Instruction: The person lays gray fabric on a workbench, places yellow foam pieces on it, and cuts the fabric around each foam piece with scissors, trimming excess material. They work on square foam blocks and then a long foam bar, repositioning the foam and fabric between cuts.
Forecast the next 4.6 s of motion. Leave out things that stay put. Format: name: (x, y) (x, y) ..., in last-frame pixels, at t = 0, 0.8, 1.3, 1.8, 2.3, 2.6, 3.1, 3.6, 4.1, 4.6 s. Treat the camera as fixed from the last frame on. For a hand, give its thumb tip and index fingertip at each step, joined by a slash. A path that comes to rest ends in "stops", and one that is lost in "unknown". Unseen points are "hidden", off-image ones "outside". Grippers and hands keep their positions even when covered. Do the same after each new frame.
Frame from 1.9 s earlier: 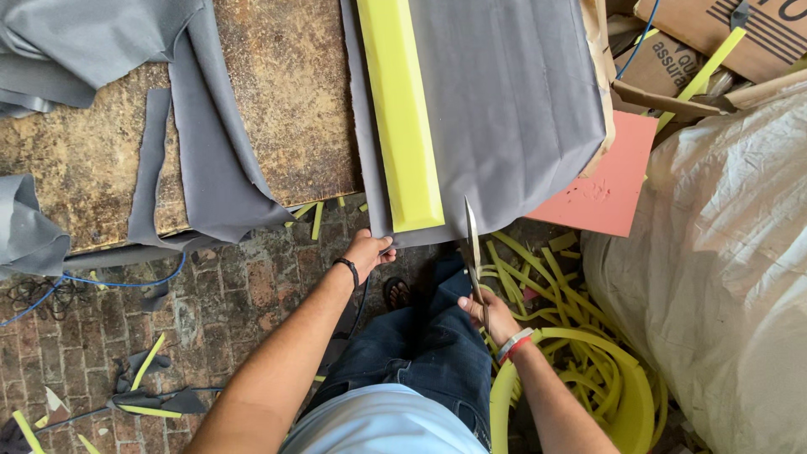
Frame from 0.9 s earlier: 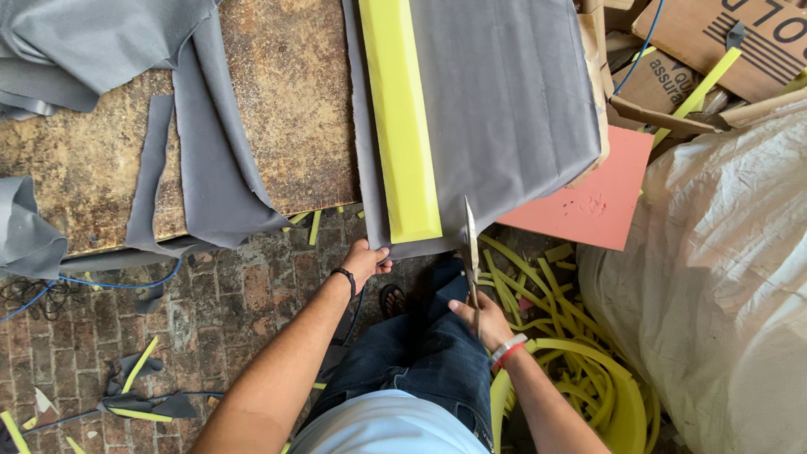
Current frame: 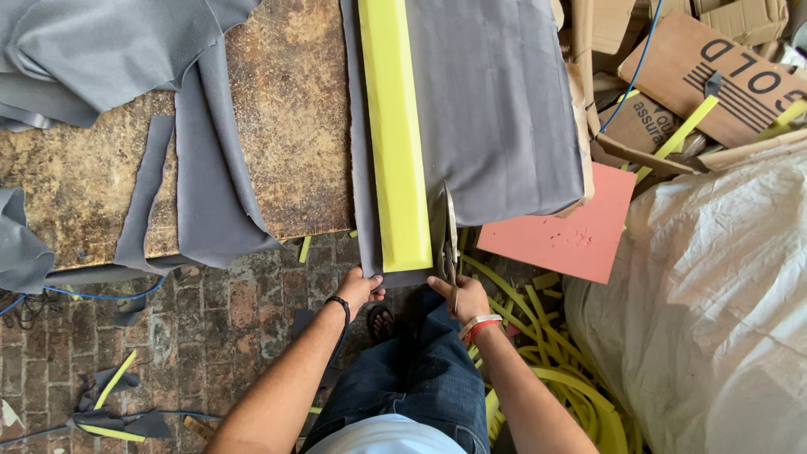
large metal scissors: (450, 250) (453, 221) (449, 193) (444, 182) (448, 168) (445, 162) (436, 128) (435, 101) (426, 68) (428, 46)
long yellow foam bar: (395, 120) (395, 120) (395, 120) (395, 120) (409, 154) (405, 165) (399, 165) (400, 160) (394, 159) (395, 154)
left hand: (382, 275)/(383, 273) (388, 286)/(390, 283) (387, 296)/(384, 294) (367, 208)/(365, 198) (416, 121)/(403, 90) (413, 130)/(401, 98) (407, 136)/(395, 102) (406, 137)/(395, 105) (402, 141)/(391, 110) (406, 147)/(394, 116)
right hand: (432, 282)/(442, 295) (435, 247)/(447, 264) (432, 218)/(442, 238) (425, 204)/(438, 224) (429, 193)/(438, 215) (424, 183)/(434, 208) (416, 155)/(429, 177) (418, 123)/(430, 148) (410, 94)/(424, 119) (409, 64)/(426, 90)

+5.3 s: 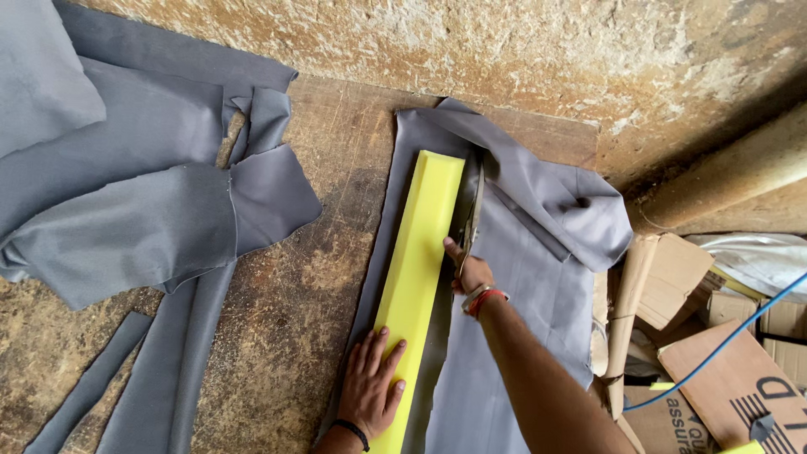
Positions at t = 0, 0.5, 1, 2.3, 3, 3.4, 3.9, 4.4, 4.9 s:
large metal scissors: (470, 224) (478, 212) (494, 311) (582, 384) (532, 402) (495, 333) (499, 369) (536, 334) (454, 399)
long yellow foam bar: (407, 309) (412, 303) (408, 302) (383, 330) (357, 358) (350, 372) (350, 372) (350, 372) (361, 374)
large gray fabric sheet: (520, 290) (520, 290) (520, 290) (496, 301) (483, 335) (483, 335) (478, 315) (489, 285) (504, 278)
left hand: (401, 377)/(399, 337) (445, 265)/(403, 218) (415, 278)/(381, 248) (368, 449)/(315, 408) (338, 448)/(298, 408) (386, 310)/(382, 302) (438, 181)/(440, 164) (448, 68)/(445, 53) (422, 318)/(382, 265)
right hand: (446, 244)/(454, 275) (455, 230)/(469, 257) (476, 342)/(488, 351) (562, 432)/(580, 435) (520, 448)/(541, 451) (482, 370)/(499, 379) (484, 397)/(496, 416) (521, 368)/(529, 397) (443, 440)/outside

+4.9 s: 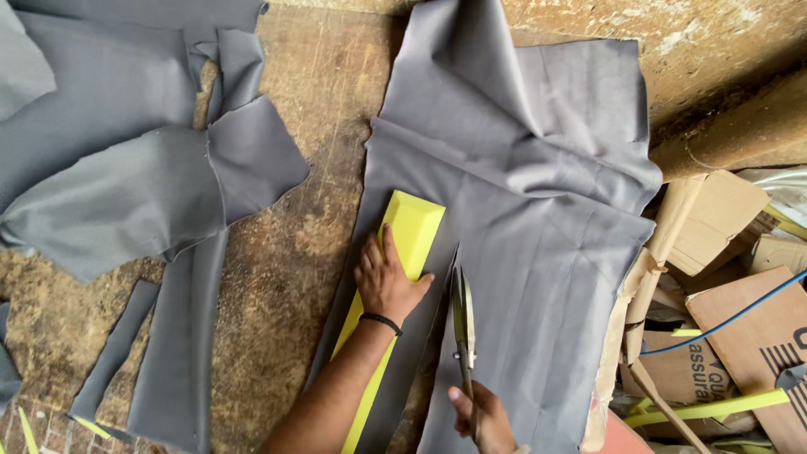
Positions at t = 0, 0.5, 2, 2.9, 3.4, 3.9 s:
large metal scissors: (464, 347) (455, 274) (512, 197) (427, 175) (524, 274) (543, 295)
long yellow foam bar: (375, 322) (378, 295) (391, 321) (390, 306) (395, 309) (376, 294)
left hand: (430, 270)/(386, 219) (426, 263)/(386, 215) (446, 269)/(402, 225) (444, 266)/(402, 223) (413, 298)/(374, 253) (380, 371)/(330, 318)
right hand: (452, 383)/(456, 400) (424, 300)/(429, 316) (533, 235)/(558, 220) (449, 213)/(471, 189) (509, 312)/(529, 324) (499, 348)/(513, 328)

